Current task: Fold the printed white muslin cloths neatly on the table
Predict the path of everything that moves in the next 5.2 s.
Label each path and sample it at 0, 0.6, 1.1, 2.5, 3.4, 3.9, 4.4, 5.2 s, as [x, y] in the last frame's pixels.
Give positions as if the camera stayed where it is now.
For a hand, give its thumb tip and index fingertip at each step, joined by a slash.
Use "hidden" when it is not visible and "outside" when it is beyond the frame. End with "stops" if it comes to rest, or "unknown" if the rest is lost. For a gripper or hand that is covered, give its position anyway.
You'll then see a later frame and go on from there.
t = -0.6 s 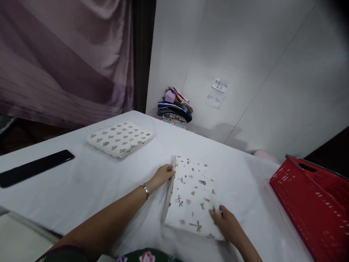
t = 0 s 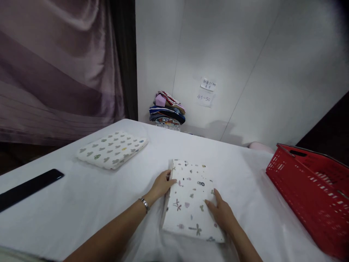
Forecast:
left hand: [175, 180]/[174, 173] [177, 169]/[176, 166] [178, 163]/[176, 163] [172, 216]/[171, 202] [171, 216]/[167, 219] [168, 212]/[167, 219] [167, 214]/[166, 219] [164, 206]/[165, 202]
right hand: [208, 201]/[215, 190] [206, 176]/[212, 169] [205, 171]/[212, 165] [202, 199]/[197, 191] [180, 162]/[178, 161] [177, 163]/[177, 159] [175, 172]/[175, 165] [166, 234]/[166, 207]

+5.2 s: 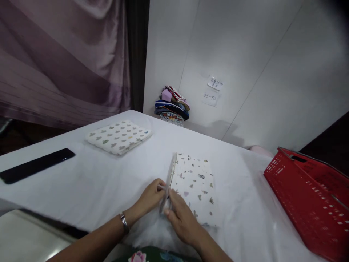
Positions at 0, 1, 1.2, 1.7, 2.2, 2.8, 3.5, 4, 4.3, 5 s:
folded white muslin cloth with small plant and animal print: [192, 187] [192, 187] [192, 187] [195, 171] [190, 167] stops
left hand: [164, 191]/[166, 188] [180, 170]/[171, 165] [179, 169]/[169, 165] [180, 151]/[173, 145] [177, 157]/[172, 159] [174, 168]/[168, 167] [168, 184]/[170, 173] [173, 176]/[169, 171] [171, 178]/[169, 171] [169, 180]/[168, 171]

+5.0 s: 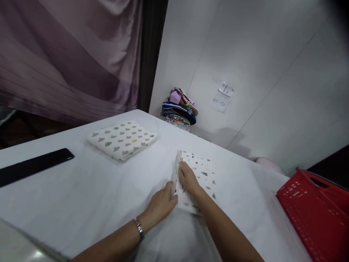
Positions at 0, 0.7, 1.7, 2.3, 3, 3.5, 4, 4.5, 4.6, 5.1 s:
folded white muslin cloth with small plant and animal print: [196, 181] [192, 184] [195, 183] [195, 181] [196, 181] [207, 198] stops
left hand: [175, 196]/[174, 184] [175, 196]/[174, 185] [175, 195]/[177, 183] [176, 194]/[177, 182] [176, 192]/[177, 182] [190, 191]/[192, 192] [186, 166]/[184, 166] [184, 164]/[182, 165] stops
right hand: [180, 172]/[177, 162] [184, 152]/[181, 152] [175, 159]/[178, 153] [180, 164]/[181, 158] unknown

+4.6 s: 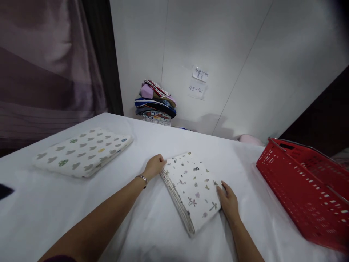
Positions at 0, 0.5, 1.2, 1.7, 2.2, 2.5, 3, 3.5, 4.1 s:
folded white muslin cloth with small plant and animal print: [191, 188] [192, 188] [194, 187] [199, 184] stops
left hand: [164, 162]/[162, 164] [164, 162]/[164, 163] [165, 170]/[168, 167] [176, 172]/[177, 164] [174, 170]/[174, 162] [174, 172]/[176, 165] [179, 189]/[183, 188] [179, 187]/[177, 192] [176, 193]/[179, 192]
right hand: [218, 187]/[221, 181] [218, 187]/[221, 181] [203, 184]/[203, 173] [181, 213]/[184, 190] [197, 221]/[195, 198] [198, 224]/[194, 202] [203, 212]/[196, 202] [198, 205]/[194, 204] [198, 215]/[194, 204]

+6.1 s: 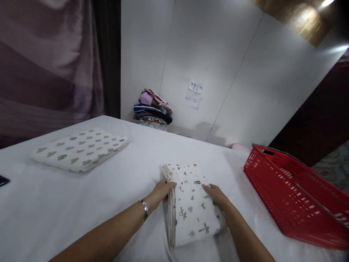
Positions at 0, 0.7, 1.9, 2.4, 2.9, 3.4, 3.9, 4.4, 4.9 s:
folded white muslin cloth with small plant and animal print: [192, 201] [176, 178] [174, 183] [173, 183] [172, 183] [173, 189] [173, 190] [165, 168] [152, 168]
left hand: [177, 184]/[175, 185] [164, 166]/[160, 169] [156, 191]/[148, 181] [155, 195]/[149, 183] [153, 198]/[148, 185] [152, 202]/[149, 185] [152, 202]/[149, 186] [145, 169]/[147, 167] [127, 187]/[137, 184]
right hand: [204, 185]/[203, 189] [193, 174]/[195, 174] [158, 183]/[159, 171] [154, 184]/[154, 174] [157, 170]/[158, 164] [165, 161]/[159, 155] [164, 162]/[161, 160] [180, 137]/[175, 132] [185, 178]/[180, 171]

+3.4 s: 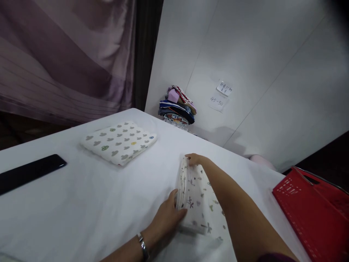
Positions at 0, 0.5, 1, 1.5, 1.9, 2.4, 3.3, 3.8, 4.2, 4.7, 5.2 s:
folded white muslin cloth with small plant and animal print: [201, 199] [201, 200] [198, 177] [183, 173] [184, 176] stops
left hand: [184, 211]/[178, 190] [183, 211]/[177, 190] [181, 176]/[181, 173] [161, 189]/[168, 187] [164, 199]/[165, 190] [173, 192]/[172, 192] [167, 194]/[166, 193] [164, 192]/[164, 192] [160, 195]/[163, 193] [180, 192]/[180, 180] [181, 191]/[179, 179]
right hand: [190, 165]/[184, 157] [190, 166]/[185, 162] [214, 145]/[208, 138] [214, 190]/[208, 180] [217, 195]/[212, 185] [212, 191]/[207, 189] [215, 195]/[210, 194] [217, 192]/[212, 192] [216, 195]/[210, 196] [199, 195]/[195, 182] [192, 198]/[191, 183]

